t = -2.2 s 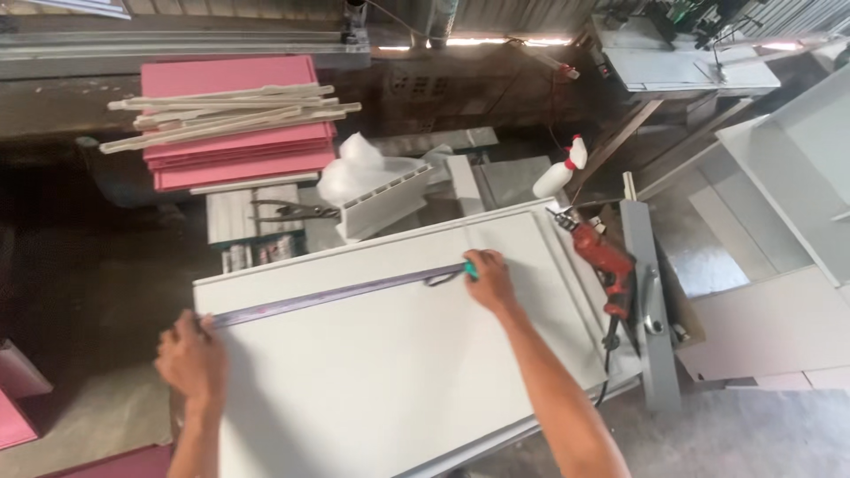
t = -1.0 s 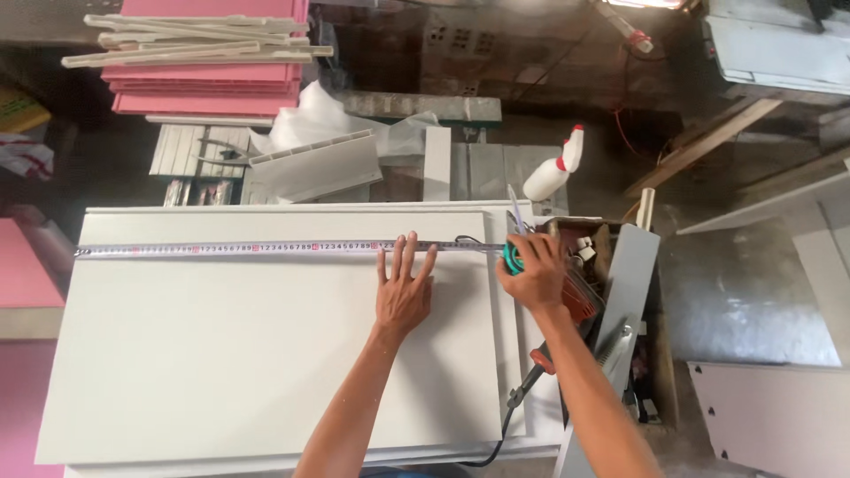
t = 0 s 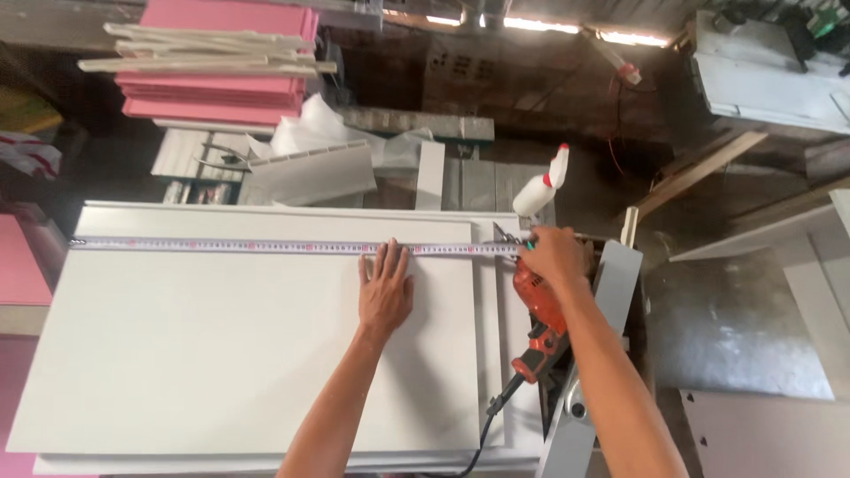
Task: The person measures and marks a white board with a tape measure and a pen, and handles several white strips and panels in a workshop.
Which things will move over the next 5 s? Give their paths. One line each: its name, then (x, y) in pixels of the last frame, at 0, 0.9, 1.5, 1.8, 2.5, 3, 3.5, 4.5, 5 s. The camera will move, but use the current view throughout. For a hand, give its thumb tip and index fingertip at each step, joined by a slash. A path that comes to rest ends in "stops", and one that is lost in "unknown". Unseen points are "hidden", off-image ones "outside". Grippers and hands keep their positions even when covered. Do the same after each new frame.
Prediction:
teal tape measure: (530, 243) (487, 252) (490, 254) (492, 257) (484, 268) stops
blue pen: (498, 226) (498, 226) (498, 226) (498, 226) (498, 226) (533, 278) (509, 349) (491, 339) (483, 335)
right hand: (516, 251)/(528, 244) (479, 255)/(493, 248) (480, 254)/(493, 242) (480, 255)/(493, 245) (464, 273)/(486, 238) (515, 277)/(513, 272) (510, 355)/(510, 332) (520, 317)/(505, 355) (545, 310)/(487, 302)

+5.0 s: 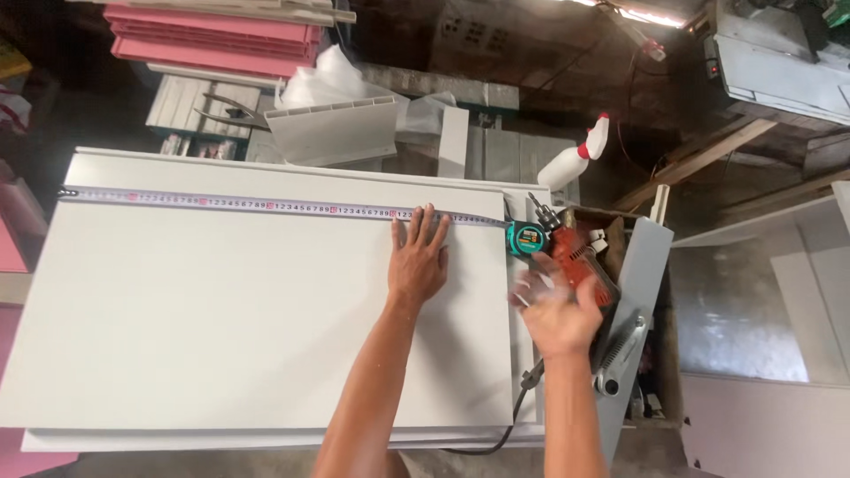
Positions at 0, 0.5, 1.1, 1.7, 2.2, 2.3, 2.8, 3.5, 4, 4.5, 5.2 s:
teal tape measure: (527, 238) (527, 238) (527, 238) (527, 238) (527, 238) (527, 238) (527, 226) (538, 351) (534, 337) (522, 347) (470, 346)
blue pen: (525, 301) (542, 254) (522, 248) (523, 249) (522, 247) (530, 256) (509, 247) (527, 372) hidden hidden (453, 345)
large white board: (276, 292) (276, 292) (276, 292) (276, 292) (276, 292) (276, 292) (276, 292) (276, 292) (276, 292) (276, 292) (249, 256)
right hand: (600, 275)/(536, 266) (519, 233)/(510, 237) (498, 234)/(493, 230) (499, 233)/(494, 229) (498, 234)/(492, 231) (507, 229)/(500, 227) (509, 227)/(508, 221) (523, 359)/(518, 350) (513, 336)/(527, 329) (499, 344)/(517, 342) (454, 351)/(464, 343)

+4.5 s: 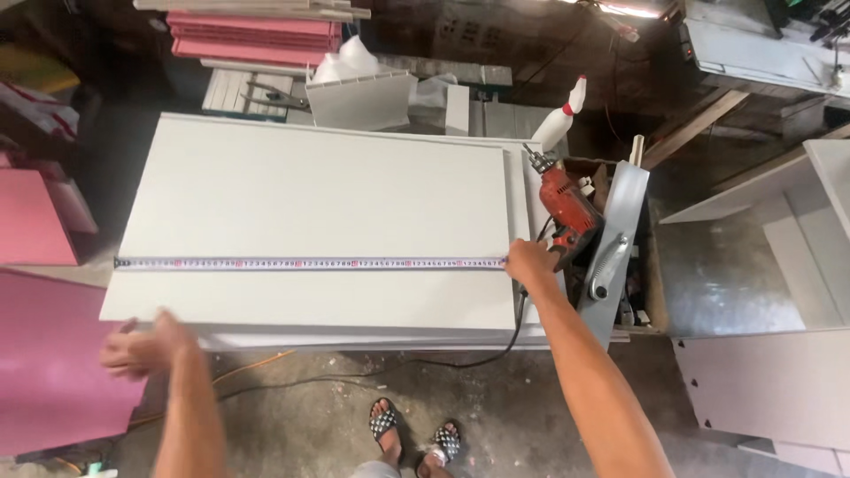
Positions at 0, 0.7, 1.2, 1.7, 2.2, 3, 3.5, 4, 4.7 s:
teal tape measure: (521, 264) (477, 266) (430, 283) (441, 311) (447, 314) (423, 299) (413, 316) stops
blue pen: hidden (463, 266) (414, 283) (425, 312) (430, 312) (412, 294) (420, 286) (413, 299) (413, 297)
large white board: (323, 219) (293, 200) (262, 187) stops
left hand: (160, 303)/(130, 325) (225, 267)/(159, 288) (351, 278)/(348, 257) (359, 282)/(361, 274) (372, 305)/(383, 287) (368, 302)/(375, 283) stops
right hand: (501, 263)/(516, 262) (464, 270)/(472, 265) (419, 282)/(424, 280) (437, 308)/(435, 309) (430, 303)/(442, 307) (400, 285)/(424, 289) (403, 275)/(418, 274) (391, 298)/(388, 299) (394, 295)/(393, 301)

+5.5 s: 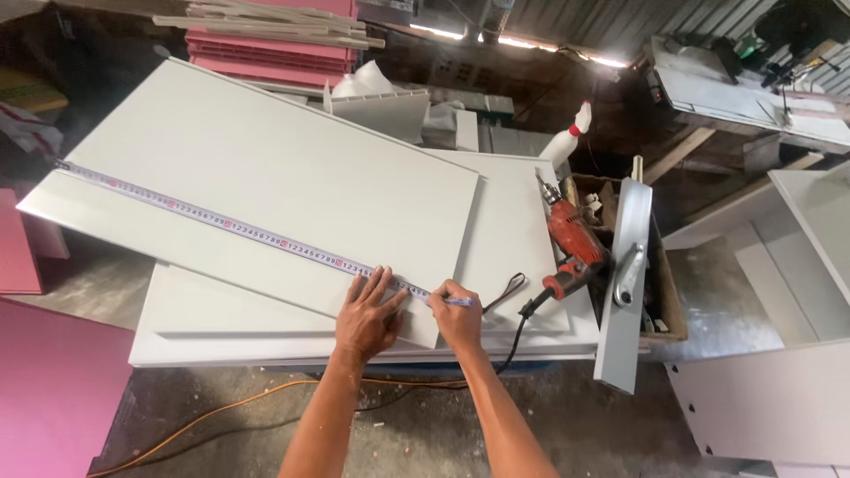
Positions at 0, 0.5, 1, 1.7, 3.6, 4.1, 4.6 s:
teal tape measure: (452, 319) (452, 319) (452, 319) (444, 296) (514, 191) stops
blue pen: (452, 300) (453, 301) (465, 302) (440, 298) hidden (495, 200) hidden
large white board: (272, 199) (272, 199) (272, 199) (272, 199) hidden hidden (290, 208)
left hand: (402, 311)/(407, 291) (402, 311)/(408, 292) (403, 310)/(409, 290) (292, 268)/(291, 242) unknown
right hand: (433, 298)/(433, 306) (435, 300)/(433, 306) (440, 294)/(442, 288) (430, 291)/(432, 288) (490, 180)/(510, 177) (489, 186)/(507, 181) (487, 173)/(496, 161)

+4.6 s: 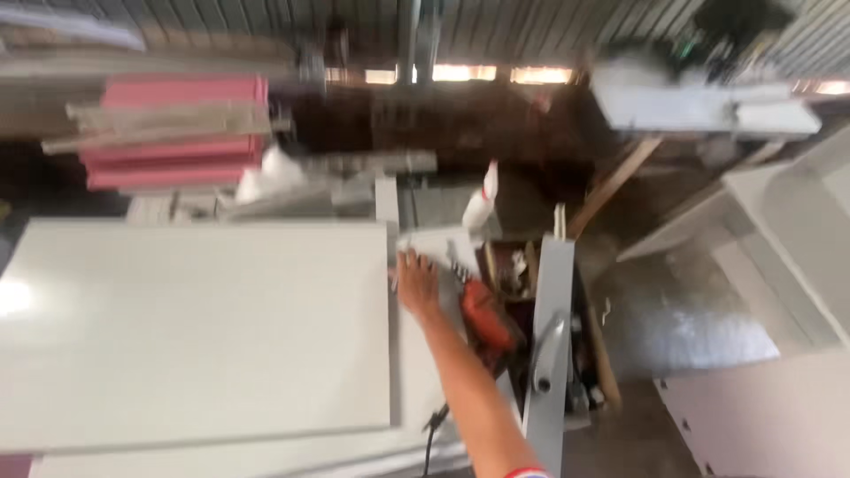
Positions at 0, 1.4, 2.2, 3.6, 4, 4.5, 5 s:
long grey-white strip: (549, 352) (554, 351) (344, 322) stops
silver utility knife: (550, 353) (560, 352) (339, 317) (438, 327) stops
left hand: (103, 442)/(59, 410) (320, 350)/(307, 316) (302, 351)/(303, 324) (376, 281)/(340, 237) stops
right hand: (389, 261)/(400, 244) (535, 379)/(574, 356) (328, 353)/(358, 325) (339, 441)/(376, 408) (353, 437)/(355, 443) stops

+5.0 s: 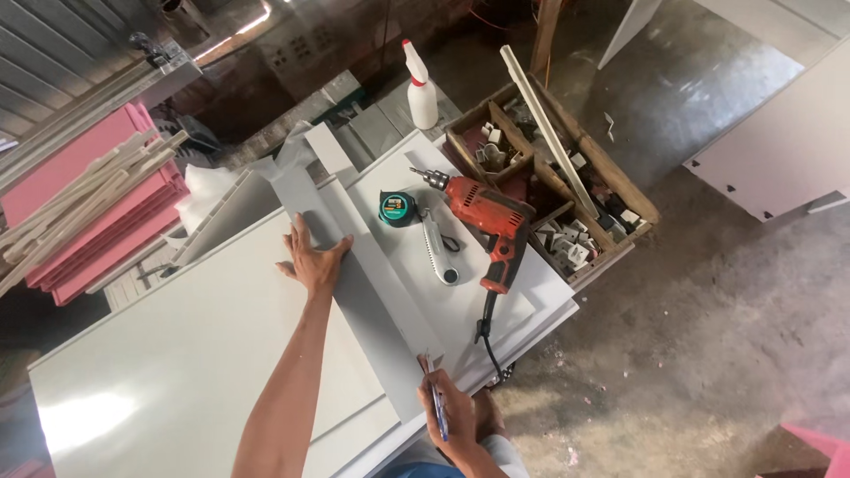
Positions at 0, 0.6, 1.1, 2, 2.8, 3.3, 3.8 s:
blue pen: (437, 406) (436, 407) (434, 408) (444, 339) (346, 165) (335, 170) (335, 172)
left hand: (350, 240)/(298, 216) (349, 239)/(298, 216) (350, 240)/(303, 217) (394, 337)/(344, 263) (398, 336)/(352, 261) stops
right hand: (423, 387)/(427, 394) (419, 386)/(424, 395) (419, 389)/(423, 396) (421, 325)/(417, 317) (331, 174)/(331, 180) (328, 175)/(330, 186) (331, 183)/(336, 196)

